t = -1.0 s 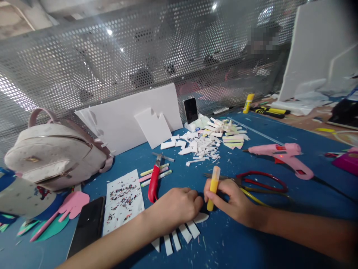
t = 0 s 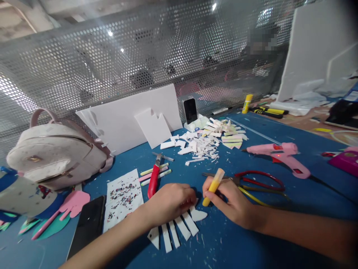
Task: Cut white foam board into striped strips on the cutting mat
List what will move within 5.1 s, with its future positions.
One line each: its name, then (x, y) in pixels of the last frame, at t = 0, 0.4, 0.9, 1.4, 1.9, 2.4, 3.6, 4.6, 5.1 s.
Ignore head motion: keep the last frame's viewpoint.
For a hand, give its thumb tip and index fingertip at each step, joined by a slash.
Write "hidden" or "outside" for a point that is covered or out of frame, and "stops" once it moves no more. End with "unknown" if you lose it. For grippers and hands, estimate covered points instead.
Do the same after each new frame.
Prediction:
yellow pen-shaped craft knife with clear cap: (213, 188) (205, 186) (199, 199) (198, 199) (197, 199) (198, 199) (200, 196) (202, 190) (229, 198)
segmented foam fish with striped front: (178, 226) (181, 229) (191, 225) (192, 224) (193, 223) (192, 223) (192, 223) (191, 219) (175, 221)
left hand: (194, 204)/(195, 206) (189, 207)/(193, 211) (193, 236)/(197, 209) (194, 240)/(197, 211) (195, 239)/(197, 210) (193, 236)/(196, 209) (195, 238)/(196, 208) (194, 240)/(195, 213) outside/(192, 262)
right hand: (206, 192)/(207, 200) (202, 190)/(204, 197) (196, 206)/(198, 203) (196, 206)/(197, 204) (198, 205)/(197, 203) (199, 205)/(198, 203) (197, 197)/(195, 199) (197, 194)/(211, 197) (220, 207)/(235, 211)

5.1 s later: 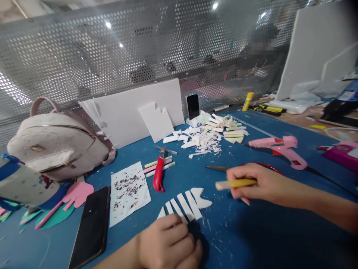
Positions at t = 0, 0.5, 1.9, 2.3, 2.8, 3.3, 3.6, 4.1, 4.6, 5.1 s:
yellow pen-shaped craft knife with clear cap: (236, 184) hidden (209, 196) (210, 193) (225, 208) (229, 212) (228, 212) (227, 208) (226, 203) (222, 198)
segmented foam fish with striped front: (183, 206) (185, 208) (185, 201) (186, 197) (189, 196) (189, 197) (188, 196) (189, 195) (190, 192) (187, 189)
left hand: (203, 258)/(202, 242) (192, 210)/(185, 196) (183, 216)/(182, 184) (186, 218)/(181, 183) (179, 207)/(176, 180) (176, 207)/(176, 178) (176, 204)/(175, 179) stops

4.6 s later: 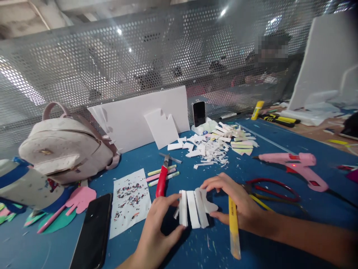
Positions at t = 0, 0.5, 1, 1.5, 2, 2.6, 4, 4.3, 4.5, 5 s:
yellow pen-shaped craft knife with clear cap: (234, 226) (229, 219) (228, 219) (231, 222) (233, 227) (231, 225) (230, 215) (230, 214) (231, 217) (242, 247)
segmented foam fish with striped front: (194, 208) (191, 205) (192, 208) (192, 211) (188, 222) (193, 227) hidden outside (187, 262) (196, 261)
left hand: (180, 221)/(180, 197) (180, 221)/(179, 196) (172, 215)/(182, 203) (168, 217)/(181, 207) (174, 216)/(184, 212) (179, 220)/(180, 217) unknown
right hand: (211, 211)/(207, 193) (208, 208)/(206, 192) (207, 209)/(204, 192) (209, 213)/(204, 195) (212, 209)/(206, 206) (211, 210)/(205, 205) (209, 205)/(206, 205) (209, 205)/(206, 207) (209, 206)/(206, 209) outside/(189, 252)

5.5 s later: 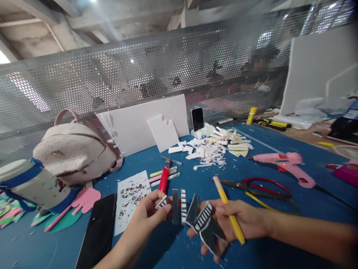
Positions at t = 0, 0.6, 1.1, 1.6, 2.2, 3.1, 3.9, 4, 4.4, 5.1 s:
yellow pen-shaped craft knife with clear cap: (229, 211) (226, 202) (224, 201) (223, 205) stops
segmented foam fish with striped front: (191, 214) (182, 200) (184, 201) (184, 205) (183, 203) (183, 203) (183, 202) (182, 202) (182, 205) (179, 217)
left hand: (173, 203)/(169, 206) (168, 193)/(175, 190) (173, 201)/(180, 200) (169, 196)/(173, 188) (172, 208)/(173, 181) (173, 214)/(170, 185) (169, 210)/(169, 187) (169, 210)/(169, 187) (171, 217)/(172, 189) outside
right hand: (217, 210)/(196, 216) (212, 199)/(192, 199) (210, 202)/(191, 195) (210, 210)/(194, 206) (210, 210)/(189, 200) (210, 207)/(189, 200) stops

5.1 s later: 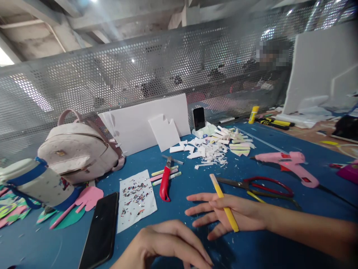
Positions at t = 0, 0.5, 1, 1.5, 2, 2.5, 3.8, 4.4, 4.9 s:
yellow pen-shaped craft knife with clear cap: (224, 203) (224, 203) (224, 203) (224, 203) (224, 203) (223, 203) (226, 196) (212, 204) (215, 190)
segmented foam fish with striped front: (181, 215) (179, 222) (179, 222) (178, 221) (178, 221) (190, 229) (201, 231) stops
left hand: outside/(217, 267) (166, 219)/(173, 196) (163, 215)/(172, 196) (163, 216)/(171, 195) (164, 215)/(171, 194) (178, 230)/(194, 210) (187, 231)/(181, 203) (197, 163)/(195, 158) (185, 158)/(184, 159)
right hand: (211, 205)/(190, 200) (209, 204)/(190, 199) (210, 204)/(191, 200) (209, 204)/(191, 200) (209, 204)/(192, 201) (210, 203)/(195, 204) (223, 203)/(220, 206) (221, 208)/(206, 205) (214, 186)/(201, 179)

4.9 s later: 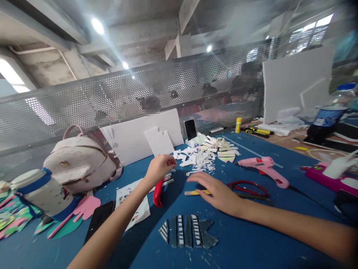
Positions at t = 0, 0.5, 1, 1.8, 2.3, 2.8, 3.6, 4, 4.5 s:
left hand: (175, 165)/(175, 166) (152, 154)/(155, 154) (148, 155)/(147, 161) (154, 162)/(154, 160) (157, 162)/(157, 163) (159, 162)/(160, 164) (160, 165)/(158, 167) (148, 155)/(147, 159) (157, 159)/(158, 157)
right hand: (198, 189)/(187, 183) (156, 150)/(155, 147) (154, 160)/(152, 161) (157, 152)/(158, 154) (156, 153)/(157, 155) (157, 151)/(159, 153) (158, 147)/(159, 149) (160, 146)/(161, 149) (158, 150)/(159, 153)

